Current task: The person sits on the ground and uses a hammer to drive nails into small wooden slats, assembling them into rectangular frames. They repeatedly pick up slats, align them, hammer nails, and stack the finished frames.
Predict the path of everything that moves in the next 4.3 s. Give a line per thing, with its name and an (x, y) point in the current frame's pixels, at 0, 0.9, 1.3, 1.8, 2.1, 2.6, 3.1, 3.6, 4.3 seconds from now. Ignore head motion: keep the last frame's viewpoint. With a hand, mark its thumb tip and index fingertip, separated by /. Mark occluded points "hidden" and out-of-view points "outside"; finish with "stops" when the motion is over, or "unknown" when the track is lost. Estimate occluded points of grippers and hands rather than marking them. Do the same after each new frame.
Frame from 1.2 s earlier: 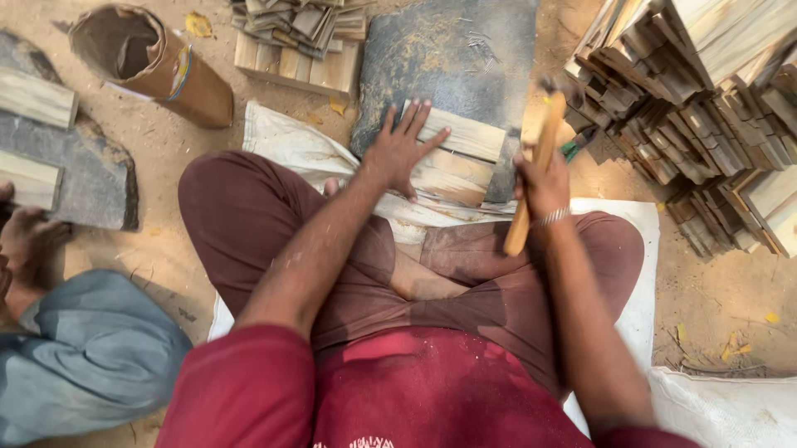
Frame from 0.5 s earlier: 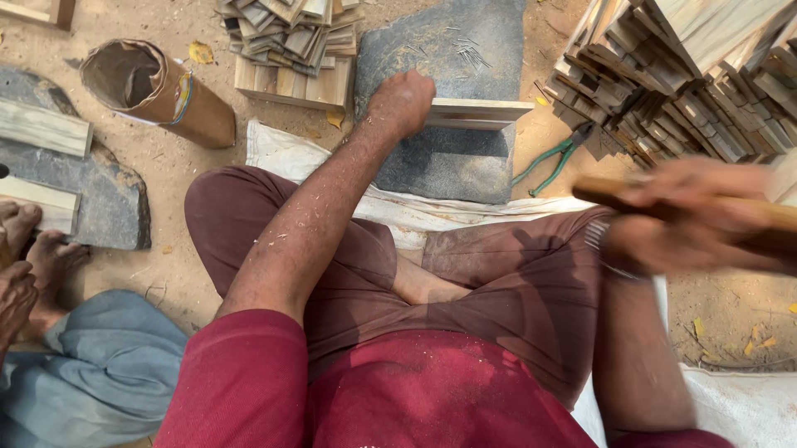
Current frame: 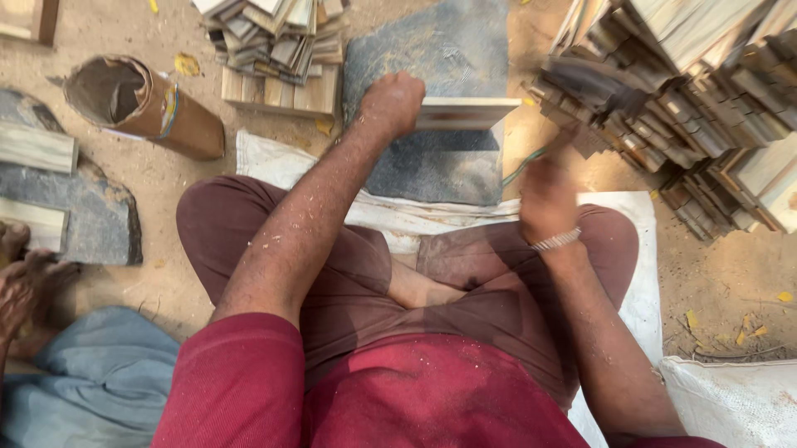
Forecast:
wooden-handled claw hammer: (567, 134) (495, 157) (500, 207) (524, 165) (551, 167) (493, 200) (491, 234) (480, 231) (480, 251)
pale wooden slat panel: (458, 112) (434, 109) (441, 113) (466, 123) (469, 122) (468, 118) (711, 1) outside outside
left hand: (409, 108)/(414, 97) (385, 136)/(388, 120) (408, 120)/(407, 107) (451, 124)/(450, 115) (450, 121)/(448, 113) (445, 119)/(441, 107) (638, 12)/(647, 4) (637, 30)/(667, 16) (326, 42)/outside
right hand: (505, 181)/(515, 136) (479, 176)/(501, 120) (485, 222)/(518, 178) (500, 201)/(536, 148) (515, 199)/(559, 145) (481, 221)/(506, 171) (476, 233)/(495, 197) (462, 228)/(482, 194) (465, 216)/(488, 180)

